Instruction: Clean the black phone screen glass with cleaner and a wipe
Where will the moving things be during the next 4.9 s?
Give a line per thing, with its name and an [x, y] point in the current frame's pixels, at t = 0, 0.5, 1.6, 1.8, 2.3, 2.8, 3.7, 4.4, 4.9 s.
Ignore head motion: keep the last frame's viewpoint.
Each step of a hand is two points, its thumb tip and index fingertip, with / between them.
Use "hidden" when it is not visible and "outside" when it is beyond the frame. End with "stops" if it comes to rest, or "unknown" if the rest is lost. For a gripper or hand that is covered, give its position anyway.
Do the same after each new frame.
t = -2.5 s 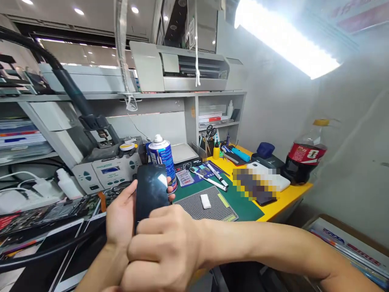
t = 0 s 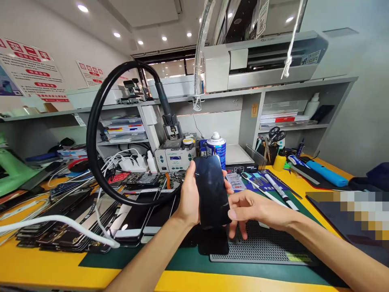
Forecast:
black phone screen panel with silver back: [212, 191] [222, 191] [219, 195] stops
left hand: [194, 163]/[227, 174] [207, 158]/[238, 173] [202, 166]/[233, 177] [204, 166]/[233, 176] [205, 168]/[231, 174] [205, 167]/[231, 172] [204, 167]/[231, 174] [206, 168]/[234, 177] [207, 169]/[233, 178]

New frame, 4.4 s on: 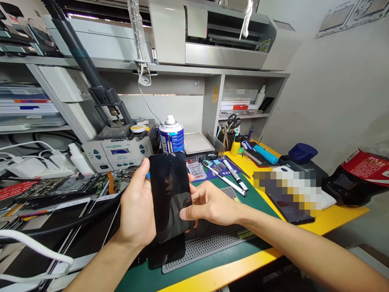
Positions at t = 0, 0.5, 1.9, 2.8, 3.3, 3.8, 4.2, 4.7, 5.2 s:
black phone screen panel with silver back: [172, 195] [172, 195] [172, 195] [170, 195] [173, 208] [193, 219] [192, 217] [192, 222] [190, 227]
left hand: [153, 163]/[189, 171] [155, 164]/[188, 171] [153, 159]/[191, 170] [146, 161]/[191, 169] [157, 166]/[201, 184] [173, 178]/[220, 214] [173, 177]/[218, 213] [177, 181]/[218, 217] [181, 179]/[216, 218]
right hand: [180, 219]/[185, 222] [182, 220]/[186, 223] [178, 217]/[186, 229] [173, 218]/[181, 231] [202, 172]/[206, 187] [205, 180]/[196, 177] [205, 180]/[196, 176] [201, 174]/[203, 184] [203, 168]/[207, 176]

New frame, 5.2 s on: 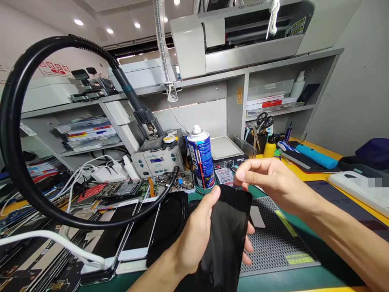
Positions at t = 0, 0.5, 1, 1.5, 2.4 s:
left hand: [212, 187]/[255, 233] [210, 184]/[253, 212] [213, 186]/[255, 232] [215, 188]/[254, 226] [217, 189]/[255, 228]
right hand: [235, 176]/[240, 185] [235, 173]/[236, 183] [231, 183]/[235, 194] [235, 182]/[240, 192] [236, 189]/[240, 197]

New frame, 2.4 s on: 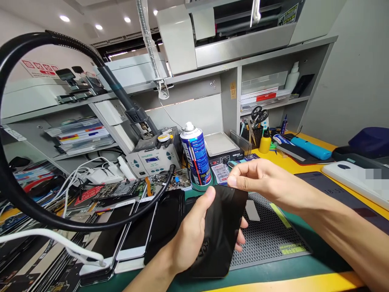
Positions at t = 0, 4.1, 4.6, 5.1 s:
black phone screen panel with silver back: [218, 231] hidden hidden [188, 208]
right hand: [227, 185]/[232, 193] outside unknown

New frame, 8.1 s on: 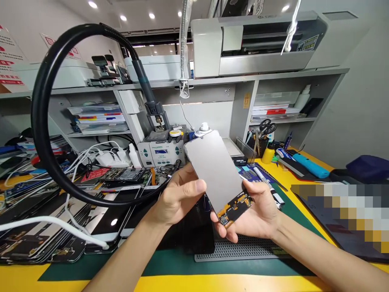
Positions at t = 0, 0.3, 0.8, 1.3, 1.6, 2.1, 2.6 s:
black phone screen panel with silver back: [218, 177] [216, 185] [198, 175] [200, 177] stops
left hand: [204, 182]/[216, 167] [216, 204]/[231, 171] [183, 170]/[217, 166] [181, 171]/[221, 173] [184, 172]/[223, 176] [189, 173]/[222, 174] [188, 173]/[222, 174]
right hand: [241, 182]/[211, 197] [237, 184]/[211, 203] [227, 202]/[223, 216] [226, 209]/[219, 227] [226, 215]/[224, 225] [219, 211]/[225, 224] [216, 217]/[228, 226]

